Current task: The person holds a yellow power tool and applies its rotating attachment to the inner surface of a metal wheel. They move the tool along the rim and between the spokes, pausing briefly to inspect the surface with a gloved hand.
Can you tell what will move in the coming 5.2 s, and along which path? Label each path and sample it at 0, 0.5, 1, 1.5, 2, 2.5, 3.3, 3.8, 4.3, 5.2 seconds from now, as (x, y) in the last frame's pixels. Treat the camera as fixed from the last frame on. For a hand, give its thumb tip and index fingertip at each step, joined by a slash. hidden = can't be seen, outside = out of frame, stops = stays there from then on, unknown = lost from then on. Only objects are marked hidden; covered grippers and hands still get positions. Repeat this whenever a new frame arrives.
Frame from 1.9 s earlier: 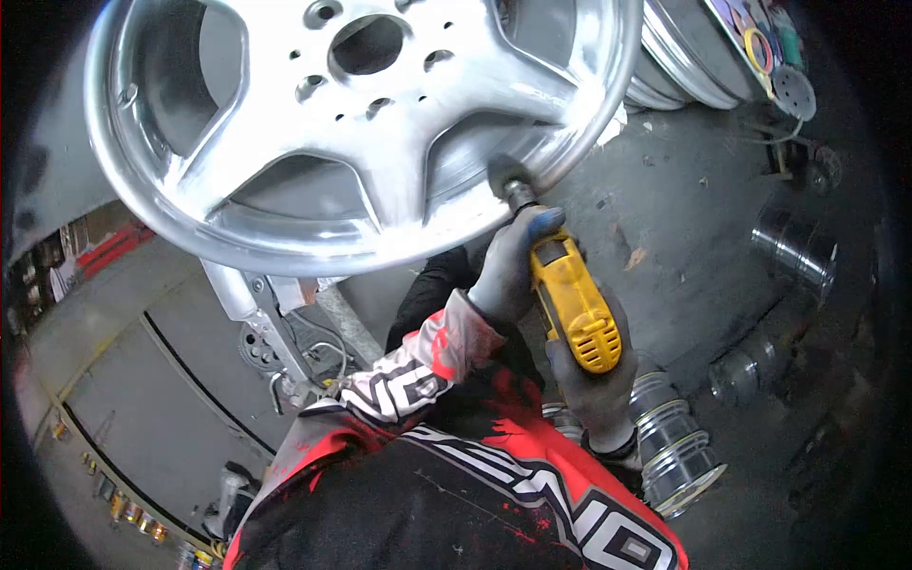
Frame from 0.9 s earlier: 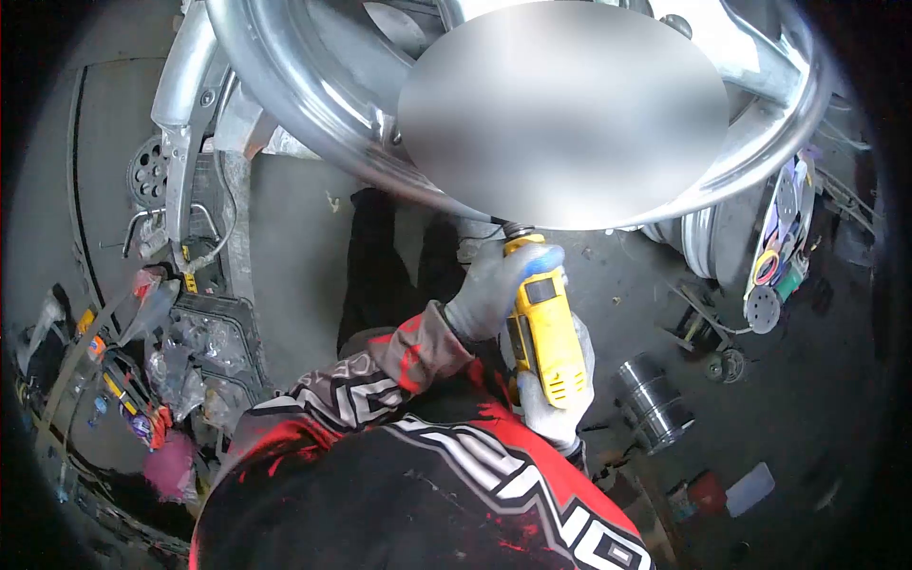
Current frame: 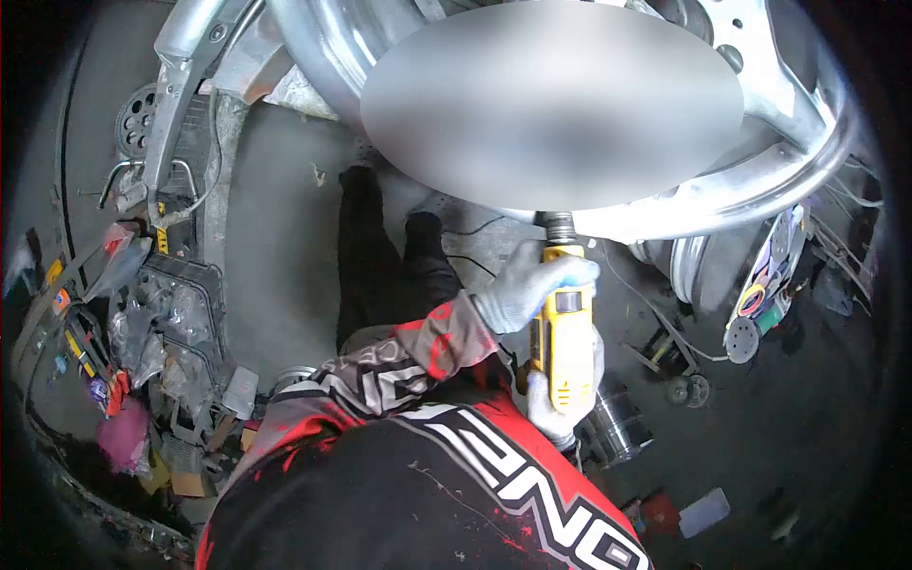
yellow power drill with polishing attachment: (567, 329) (559, 330) (608, 340) (617, 338) (591, 325) (594, 324) (595, 314) (600, 308) (595, 310) (584, 296)
left hand: (584, 261)/(588, 265) (575, 258)/(583, 268) (629, 273)/(631, 283) (634, 267)/(639, 283) (599, 244)/(610, 274) (607, 242)/(616, 275) (590, 219)/(611, 265) (589, 211)/(618, 258) (575, 211)/(608, 255) (572, 194)/(604, 248)
right hand: (529, 375)/(584, 329) (519, 370)/(578, 332) (567, 381)/(629, 343) (574, 387)/(640, 341) (551, 382)/(622, 327) (545, 377)/(626, 325) (551, 369)/(628, 307) (560, 361)/(635, 304) (557, 375)/(626, 305) (541, 361)/(618, 284)

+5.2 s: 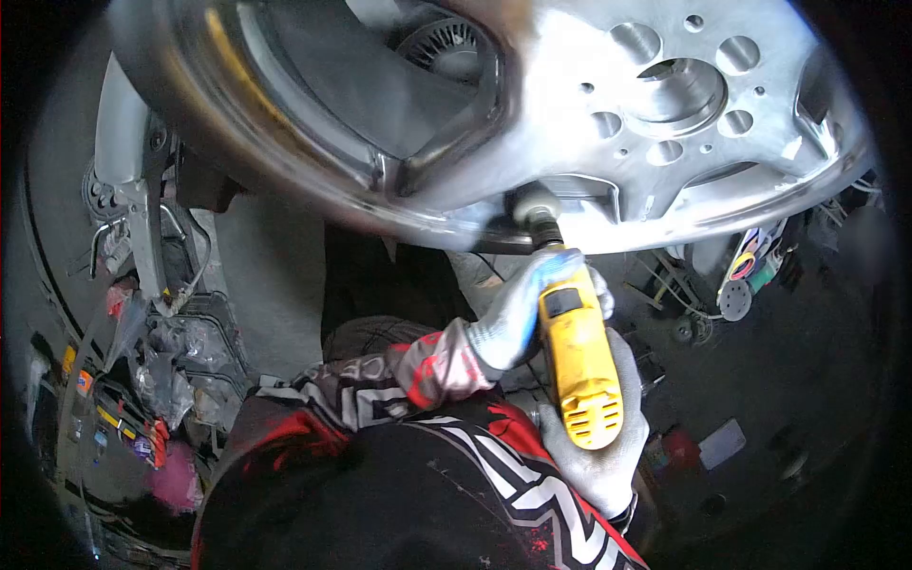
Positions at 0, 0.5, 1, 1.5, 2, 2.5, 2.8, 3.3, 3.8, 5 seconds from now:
yellow power drill with polishing attachment: (576, 343) (585, 345) (582, 345) (576, 347) (582, 349) (542, 355) (571, 348) (578, 346) (537, 348) (527, 356)
left hand: (562, 244)/(594, 288) (588, 250)/(615, 290) (588, 246)/(611, 304) (586, 250)/(606, 308) (588, 254)/(609, 303) (536, 255)/(577, 300) (577, 255)/(605, 302) (577, 253)/(606, 300) (535, 251)/(576, 296) (525, 268)/(555, 307)
right hand: (543, 403)/(605, 331) (556, 404)/(620, 337) (548, 409)/(613, 344) (545, 410)/(611, 346) (559, 412)/(620, 345) (529, 417)/(588, 343) (541, 414)/(603, 342) (557, 412)/(614, 337) (519, 405)/(580, 340) (505, 401)/(569, 349)

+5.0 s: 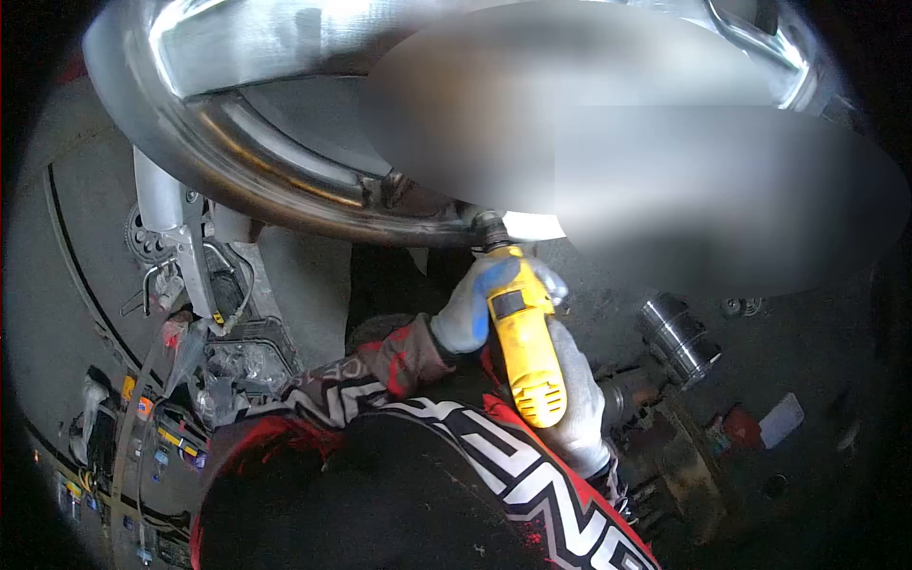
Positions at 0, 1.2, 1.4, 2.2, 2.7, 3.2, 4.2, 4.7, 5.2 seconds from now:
yellow power drill with polishing attachment: (523, 335) (534, 319) (533, 317) (529, 324) (524, 327) (532, 325) (521, 336) (571, 326) (605, 326)
left hand: (508, 253)/(549, 287) (509, 231)/(532, 250) (508, 231)/(533, 247) (508, 236)/(540, 261) (503, 238)/(541, 270) (510, 236)/(548, 266) (493, 251)/(544, 279) (566, 242)/(600, 277) (598, 251)/(612, 274)
right hand: (510, 380)/(559, 324) (508, 376)/(561, 307) (509, 373)/(556, 306) (507, 380)/(555, 311) (505, 383)/(552, 314) (510, 382)/(556, 310) (505, 386)/(551, 325) (546, 367)/(604, 321) (579, 368)/(627, 318)

